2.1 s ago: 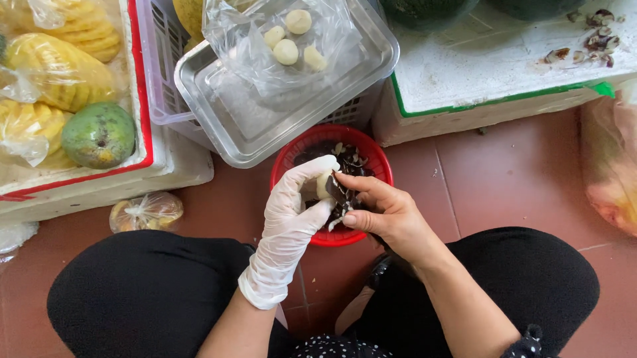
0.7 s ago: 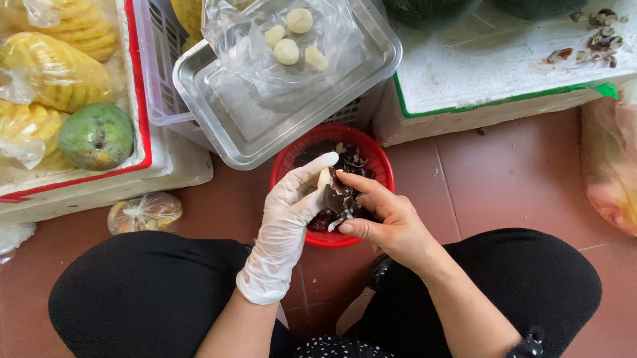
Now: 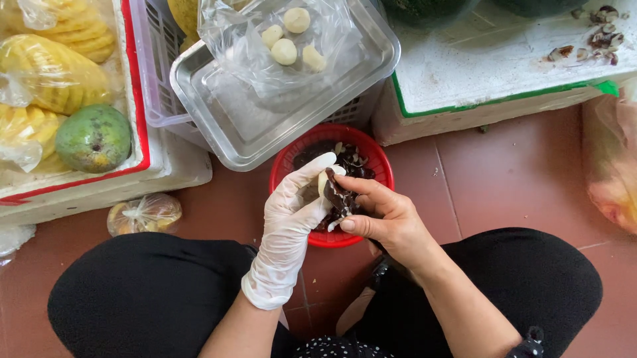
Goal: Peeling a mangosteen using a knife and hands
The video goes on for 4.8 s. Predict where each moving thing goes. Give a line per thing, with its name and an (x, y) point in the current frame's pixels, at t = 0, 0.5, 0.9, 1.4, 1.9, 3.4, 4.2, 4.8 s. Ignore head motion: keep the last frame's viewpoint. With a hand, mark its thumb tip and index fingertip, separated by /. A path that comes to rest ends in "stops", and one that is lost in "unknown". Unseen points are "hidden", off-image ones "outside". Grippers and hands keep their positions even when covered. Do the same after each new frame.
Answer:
right hand: (341, 223)/(338, 180) (343, 216)/(337, 180) (359, 214)/(342, 175) (343, 227)/(340, 172) (345, 217)/(343, 175) (343, 227)/(341, 175) (347, 222)/(344, 176) (341, 223)/(342, 171)

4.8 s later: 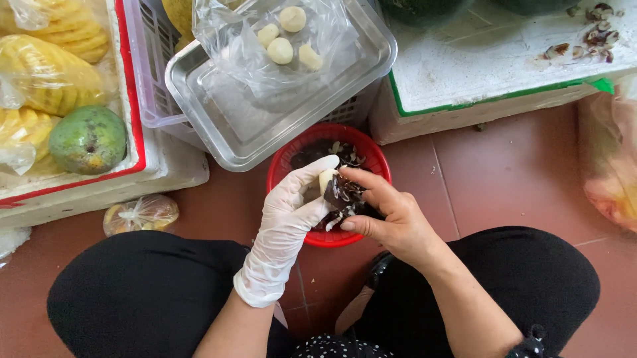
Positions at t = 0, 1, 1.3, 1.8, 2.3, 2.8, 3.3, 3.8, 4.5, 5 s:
small round white fruit with dark peel: (328, 182) (321, 175) (322, 175) (325, 178) (326, 180) (326, 181) (317, 176) (318, 175) (319, 175) (319, 180)
knife with wooden handle: (380, 237) (389, 238) (377, 242) (378, 240) (378, 241) (389, 243) (378, 245) (379, 244) (383, 243) (396, 242)
left hand: (343, 196)/(332, 159) (328, 188)/(318, 152) (325, 184)/(321, 156) (325, 186)/(321, 158) (336, 191)/(322, 161) (329, 192)/(323, 164) (318, 182)/(314, 161) (319, 183)/(313, 159) (322, 185)/(312, 160) (313, 185)/(314, 162)
right hand: (339, 223)/(340, 170) (361, 205)/(352, 163) (340, 229)/(347, 157) (341, 224)/(343, 176) (342, 218)/(340, 176) (365, 209)/(347, 179) (345, 225)/(337, 177) (345, 224)/(335, 181) (349, 212)/(335, 184) (359, 214)/(357, 158)

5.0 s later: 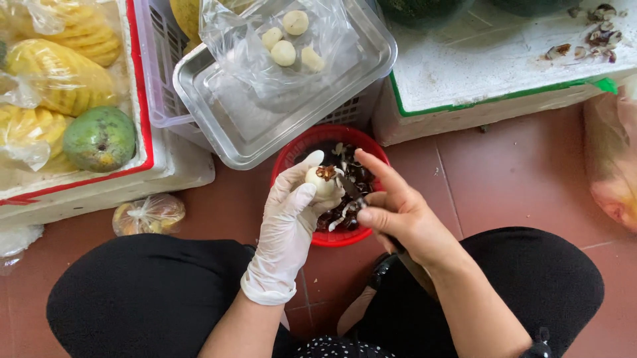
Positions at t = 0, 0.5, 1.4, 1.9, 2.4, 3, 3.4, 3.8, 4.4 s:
knife with wooden handle: (395, 243) (380, 246) (394, 248) (402, 245) (382, 245) (381, 240) (391, 246) stops
left hand: (315, 186)/(316, 164) (318, 191)/(318, 166) (322, 191)/(319, 168) (313, 187)/(316, 164) (324, 188)/(322, 162) (332, 188)/(325, 161) (336, 188)/(326, 159) stops
right hand: (359, 215)/(358, 160) (346, 230)/(342, 185) (362, 215)/(347, 189) (374, 206)/(354, 177) (343, 230)/(342, 169) (343, 222)/(341, 177) (359, 214)/(342, 171) (349, 226)/(342, 171) (353, 217)/(340, 174)

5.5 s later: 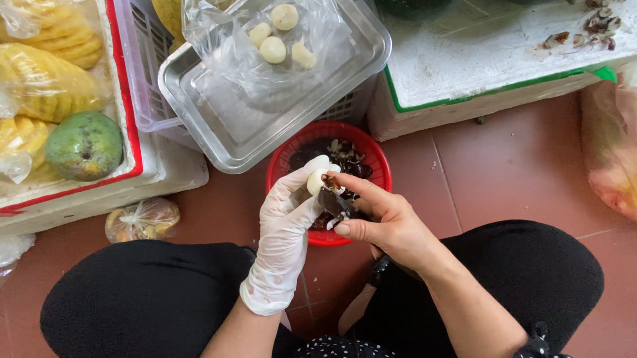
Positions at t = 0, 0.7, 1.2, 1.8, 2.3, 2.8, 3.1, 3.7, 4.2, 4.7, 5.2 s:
knife with wooden handle: (376, 247) (389, 248) (382, 246) (384, 248) (383, 246) (384, 246) (388, 248) (383, 243) (380, 243) (381, 247) (401, 240)
left hand: (330, 190)/(317, 159) (323, 190)/(313, 161) (325, 188)/(315, 162) (330, 193)/(313, 165) (324, 192)/(313, 162) (329, 194)/(311, 164) (325, 192)/(310, 160) (324, 192)/(308, 161) (329, 194)/(308, 163) (326, 191)/(305, 160) (310, 187)/(303, 155)
right hand: (335, 229)/(332, 174) (356, 210)/(334, 173) (343, 228)/(334, 173) (352, 212)/(332, 173) (347, 227)/(335, 177) (346, 220)/(332, 178) (355, 209)/(332, 175) (345, 218)/(334, 177) (344, 213)/(331, 177) (354, 208)/(334, 176) (377, 198)/(361, 161)

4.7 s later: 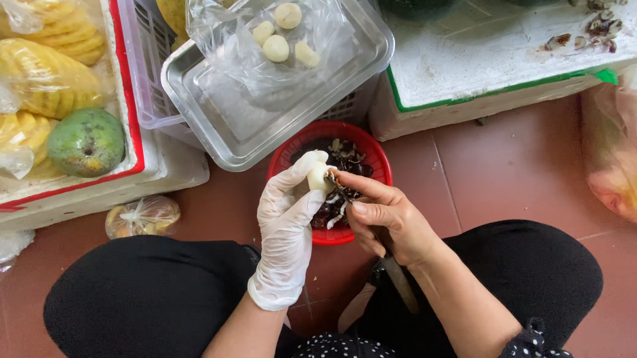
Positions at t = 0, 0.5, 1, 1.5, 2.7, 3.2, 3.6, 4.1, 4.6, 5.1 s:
knife with wooden handle: (383, 246) (403, 238) (382, 242) (382, 242) (401, 238) (382, 243) (384, 240) (399, 241) (384, 243) (384, 242)
left hand: (328, 189)/(308, 158) (313, 185)/(306, 154) (314, 182)/(308, 151) (325, 189)/(312, 155) (316, 184)/(310, 151) (319, 183)/(312, 148) (324, 188)/(312, 150) (322, 189)/(313, 151) (308, 177)/(321, 154) (312, 178)/(325, 157)
right hand: (356, 207)/(337, 174) (380, 196)/(364, 160) (348, 222)/(340, 171) (347, 219)/(337, 178) (371, 192)/(356, 163) (345, 222)/(336, 175) (343, 221)/(333, 178) (364, 207)/(348, 173) (350, 230)/(339, 182) (344, 225)/(332, 187)

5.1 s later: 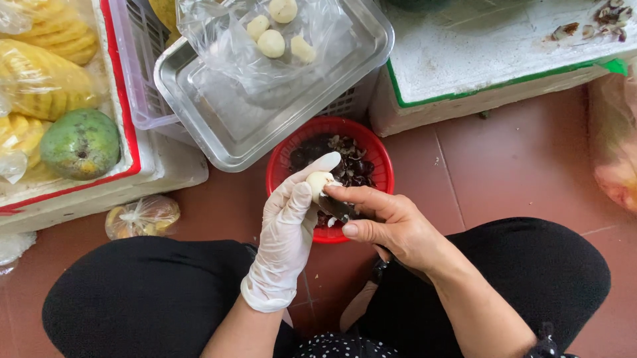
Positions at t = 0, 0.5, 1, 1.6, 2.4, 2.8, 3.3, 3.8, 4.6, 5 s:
small round white fruit with dark peel: (320, 185) (316, 183) (316, 182) (319, 183) (322, 186) (324, 184) (318, 179) (323, 181) (302, 191) (298, 202)
knife with wooden handle: (381, 246) (406, 237) (381, 243) (404, 239) (379, 241) (398, 242) (389, 243) (383, 240) (393, 239) (388, 248)
left hand: (307, 180)/(321, 158) (299, 179)/(319, 159) (304, 178)/(317, 157) (304, 182)/(321, 164) (313, 185)/(323, 159) (312, 185)/(327, 156) (303, 180)/(310, 150) (316, 183)/(318, 154) (285, 183)/(304, 157) (289, 196)/(298, 144)
right hand: (341, 229)/(328, 189) (380, 200)/(357, 164) (341, 233)/(333, 182) (375, 206)/(359, 166) (343, 216)/(337, 177) (371, 200)/(353, 164) (350, 224)/(343, 174) (344, 221)/(336, 179) (350, 193)/(345, 168) (362, 213)/(335, 181)

